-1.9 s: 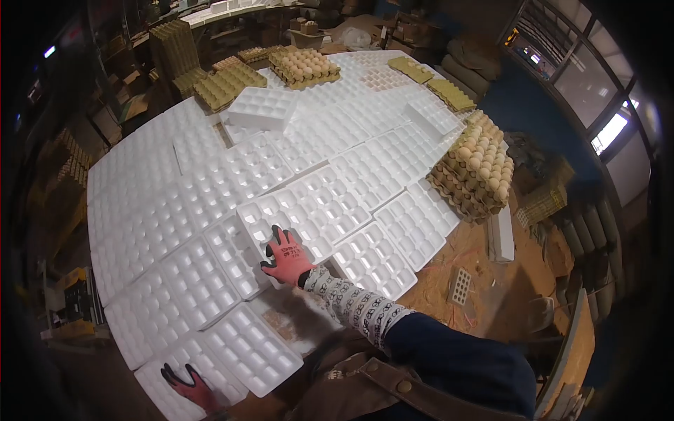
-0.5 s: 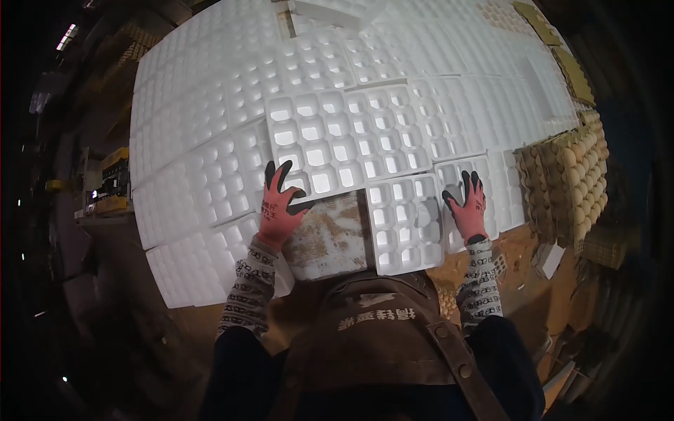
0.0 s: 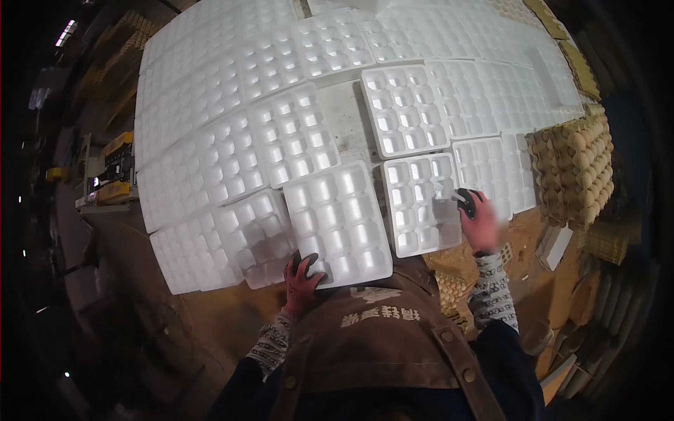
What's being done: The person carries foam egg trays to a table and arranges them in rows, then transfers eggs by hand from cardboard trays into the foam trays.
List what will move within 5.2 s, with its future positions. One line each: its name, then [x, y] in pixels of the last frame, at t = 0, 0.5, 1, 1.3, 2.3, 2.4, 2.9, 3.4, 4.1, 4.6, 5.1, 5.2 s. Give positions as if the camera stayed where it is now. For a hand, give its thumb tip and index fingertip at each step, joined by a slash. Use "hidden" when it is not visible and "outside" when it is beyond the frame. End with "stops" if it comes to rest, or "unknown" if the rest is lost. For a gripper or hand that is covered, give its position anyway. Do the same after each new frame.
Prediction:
white foam egg tray: [337, 224] [325, 220] [319, 223] [318, 230] hidden hidden hidden hidden hidden hidden hidden hidden
partly filled white foam tray: hidden hidden hidden hidden [579, 159] [579, 159] [579, 159] [579, 159] [572, 157] stops
left hand: [330, 284]/[320, 271] [330, 277]/[318, 249] [304, 257]/[298, 235] [299, 257]/[290, 240] [564, 270]/[572, 257] [578, 266]/[584, 253] [598, 200]/[599, 189] [586, 174]/[578, 176] [580, 179]/[574, 183] [572, 181]/[567, 181] [577, 190]/[564, 195] [578, 192]/[565, 200]
right hand: [458, 210]/[463, 193] [421, 240]/[434, 201] [450, 180]/[454, 159] [461, 188]/[473, 160] [545, 267]/[546, 263] [562, 264]/[561, 260] [616, 180]/[615, 176] [601, 131]/[595, 127] [598, 131]/[593, 127] [603, 134]/[596, 134] [604, 113]/[598, 111] [599, 106]/[594, 100]

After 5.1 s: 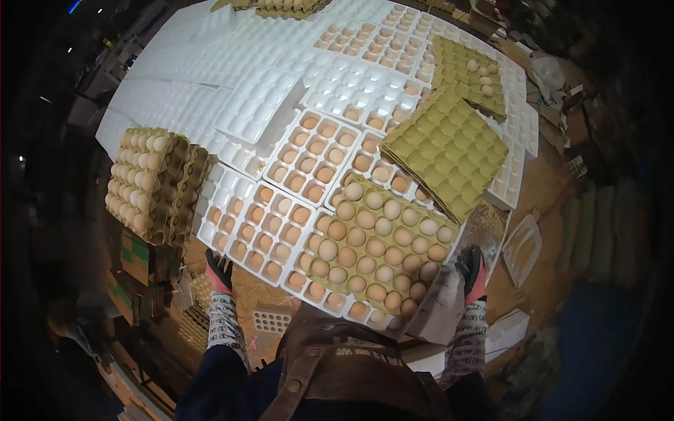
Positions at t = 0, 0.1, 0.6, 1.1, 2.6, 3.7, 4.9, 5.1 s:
white foam tray of eggs: hidden hidden hidden [507, 170] [499, 158] [522, 162] hidden hidden
left hand: [209, 252]/[210, 249] [197, 248]/[197, 247] [192, 234]/[203, 223] [217, 235]/[207, 229] [486, 217]/[466, 216] [500, 203]/[480, 207] [257, 346]/[253, 331] [195, 307]/[196, 295]
right hand: [475, 254]/[469, 246] [466, 233]/[468, 221] [466, 223]/[469, 214] [520, 206]/[515, 201] [529, 132]/[531, 125] [524, 114]/[515, 110] [403, 269]/[421, 242] [289, 222]/[293, 189]

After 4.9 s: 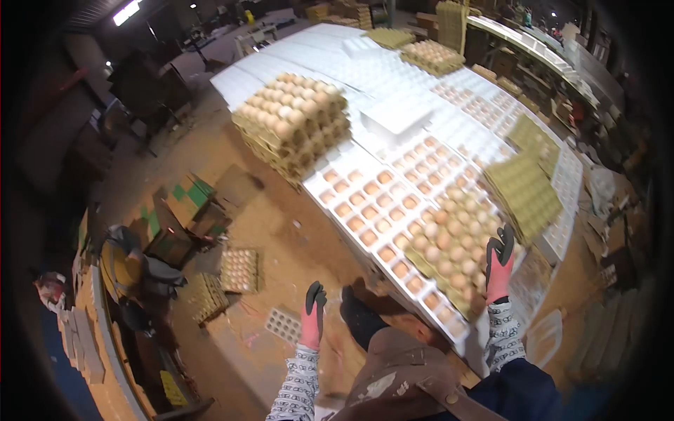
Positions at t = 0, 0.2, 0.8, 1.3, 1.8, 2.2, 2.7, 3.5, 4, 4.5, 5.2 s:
white foam egg tray: [396, 116] [396, 116] [407, 100] [379, 75] [351, 76] [330, 72] [330, 72] [344, 39] [561, 274] [542, 278] [539, 270]
white foam egg tray: [360, 45] [360, 45] [360, 45] [360, 45] [360, 45] [360, 45] [362, 41] [403, 33] [569, 358] [567, 319] [503, 351]
stack of empty green cardboard trays: [523, 196] [523, 196] [523, 196] [523, 196] [523, 196] [523, 196] [523, 196] [523, 196] [523, 196] [523, 196] [471, 122]
left hand: [319, 295]/[318, 283] [271, 233]/[274, 227] [224, 132]/[229, 133] [236, 112]/[243, 116] [223, 124]/[230, 125] [234, 113]/[246, 115] [242, 116]/[251, 123] [259, 84]/[263, 84] [263, 112]/[267, 84] [479, 195]/[484, 185] [445, 149]/[445, 138]
right hand: [489, 248]/[505, 230] [422, 180]/[435, 157] [397, 131]/[397, 119] [382, 92]/[383, 85] [355, 89]/[355, 85] [345, 58]/[348, 50] [350, 51]/[356, 46] [367, 50]/[384, 50] [536, 344]/[545, 363] [540, 319]/[551, 329] [460, 378]/[493, 369]

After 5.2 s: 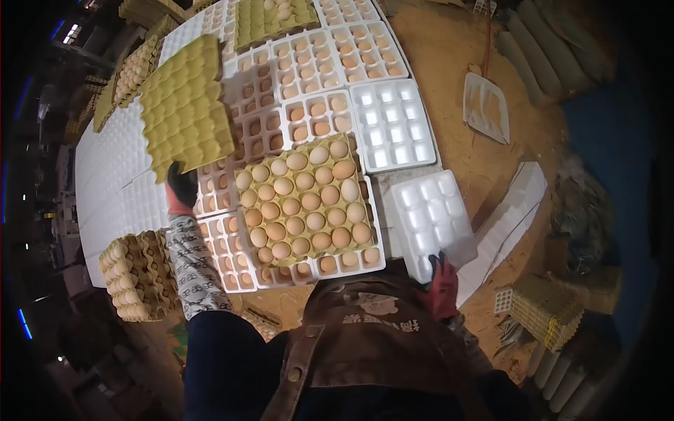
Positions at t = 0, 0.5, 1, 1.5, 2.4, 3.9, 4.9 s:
white foam egg tray: [434, 223] [412, 215] stops
stack of empty green cardboard trays: [187, 107] [181, 170] stops
handful of brown eggs: hidden hidden hidden [276, 173] [366, 93] hidden hidden
pale egg: hidden [291, 162] [291, 162] [290, 161] [416, 86] hidden [405, 92]
handful of brown eggs: hidden hidden hidden hidden hidden [272, 172] [375, 138]
left hand: [195, 167]/[185, 159] [215, 207]/[200, 191] [228, 172]/[226, 163] [273, 178]/[275, 148] [372, 100]/[358, 87] [278, 178]/[280, 159] [390, 160]/[382, 142]
right hand: [415, 289]/[435, 255] [361, 186]/[367, 156] [341, 132]/[333, 126] [299, 164]/[288, 144] [411, 86]/[411, 76] [330, 196]/[315, 174] [435, 127]/[432, 121]

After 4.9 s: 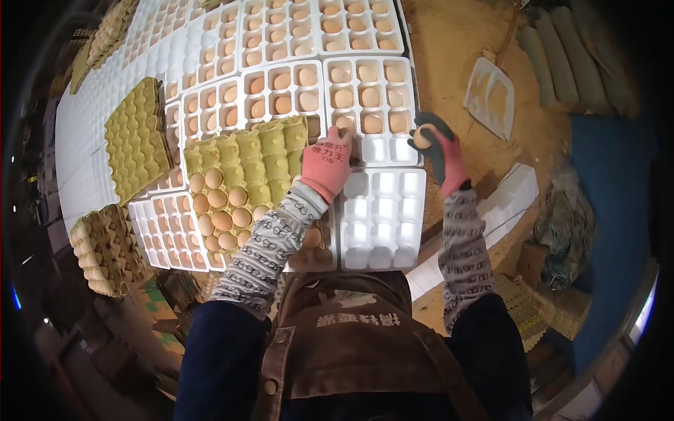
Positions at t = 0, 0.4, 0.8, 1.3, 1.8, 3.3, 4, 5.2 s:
handful of brown eggs: [341, 128] [361, 162] hidden hidden hidden hidden hidden hidden
handful of brown eggs: hidden hidden [200, 186] [200, 189] [172, 188] [343, 234] hidden hidden
handful of three eggs: hidden hidden hidden hidden hidden hidden [251, 237] [192, 231]
pale egg: hidden hidden hidden hidden hidden [303, 224] [304, 241] [288, 120]
left hand: [356, 157]/[350, 134] [375, 173]/[374, 147] [225, 240]/[214, 209] [217, 210]/[211, 192] [170, 192]/[173, 172] [345, 247]/[350, 222] [267, 257]/[267, 233] [183, 235]/[187, 215]
right hand: [421, 129]/[420, 118] [412, 166]/[437, 147] [300, 205]/[283, 172] [276, 228]/[268, 200] [236, 212]/[236, 188] [393, 215]/[411, 195] [309, 252]/[302, 231] [275, 127]/[285, 103]

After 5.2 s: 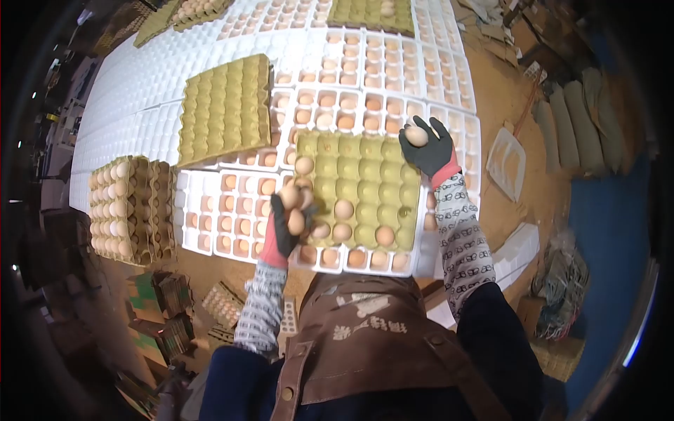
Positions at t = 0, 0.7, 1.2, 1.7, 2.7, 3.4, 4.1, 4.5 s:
handful of three eggs: [295, 206] [268, 222] [265, 226] [362, 261] hidden hidden hidden hidden
pale egg: [416, 136] [315, 112] [318, 153] [428, 239] hidden hidden hidden hidden
brown egg: [304, 165] [304, 165] [304, 165] [417, 217] hidden hidden hidden hidden
brown egg: hidden hidden [300, 209] [300, 209] [300, 209] [298, 208] [270, 224] [193, 239]
pale brown egg: [343, 209] [343, 209] [343, 209] [343, 209] [343, 209] [343, 209] [358, 217] [331, 210]
left hand: [287, 206]/[292, 189] [239, 220]/[266, 206] [239, 225]/[262, 208] [345, 248]/[363, 244] [416, 276]/[427, 263] [298, 220]/[307, 188] [262, 232]/[270, 217] [199, 244]/[187, 234]
right hand: [404, 138]/[412, 123] [326, 107]/[321, 104] [316, 159]/[309, 145] [427, 222]/[427, 211] [391, 251]/[395, 221] [366, 226]/[366, 193] [345, 235]/[348, 204] [310, 217]/[310, 202]

